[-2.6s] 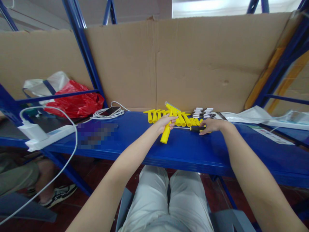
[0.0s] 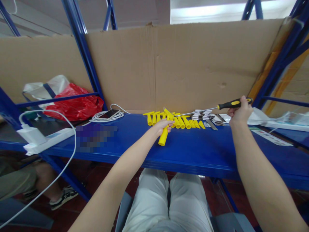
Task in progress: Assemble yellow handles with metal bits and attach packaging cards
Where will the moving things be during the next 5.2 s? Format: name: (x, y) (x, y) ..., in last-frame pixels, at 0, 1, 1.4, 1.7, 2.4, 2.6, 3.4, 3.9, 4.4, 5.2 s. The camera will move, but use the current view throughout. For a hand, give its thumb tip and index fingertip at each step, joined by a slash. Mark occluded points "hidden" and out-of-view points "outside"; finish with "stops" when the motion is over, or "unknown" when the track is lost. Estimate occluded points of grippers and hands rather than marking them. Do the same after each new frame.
black and yellow screwdriver: (218, 107) (215, 107) (212, 108) (211, 108) (208, 109) (208, 109) (206, 108) stops
left hand: (175, 123)/(172, 120) (174, 124)/(171, 121) (174, 124)/(170, 121) (172, 124)/(169, 120) (170, 123)/(167, 121) stops
right hand: (241, 96)/(240, 101) (235, 97)/(235, 102) (230, 92)/(231, 103) unknown

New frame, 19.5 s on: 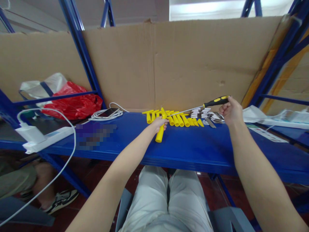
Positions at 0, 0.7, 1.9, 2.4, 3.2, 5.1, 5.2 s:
yellow T-shaped scraper handle: (162, 126) (162, 126) (163, 126) (163, 126) (163, 126) (174, 121) (174, 121)
black and yellow screwdriver: (204, 106) (204, 106) hidden (198, 112) (189, 127) stops
left hand: (168, 121)/(167, 119) (169, 122)/(167, 119) (170, 120)/(168, 117) (170, 120)/(168, 117) (170, 120)/(168, 117) (173, 124)/(178, 118) (173, 124)/(179, 118)

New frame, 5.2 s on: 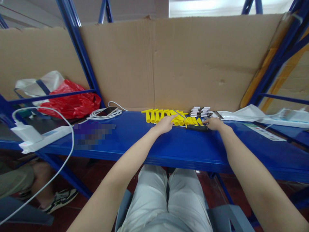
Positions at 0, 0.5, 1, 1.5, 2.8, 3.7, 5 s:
right hand: (206, 126)/(201, 125) (205, 124)/(203, 125) (206, 125)/(204, 126) (206, 125)/(204, 126) (183, 120)/(183, 122) (182, 120)/(184, 120) (185, 120)/(184, 122)

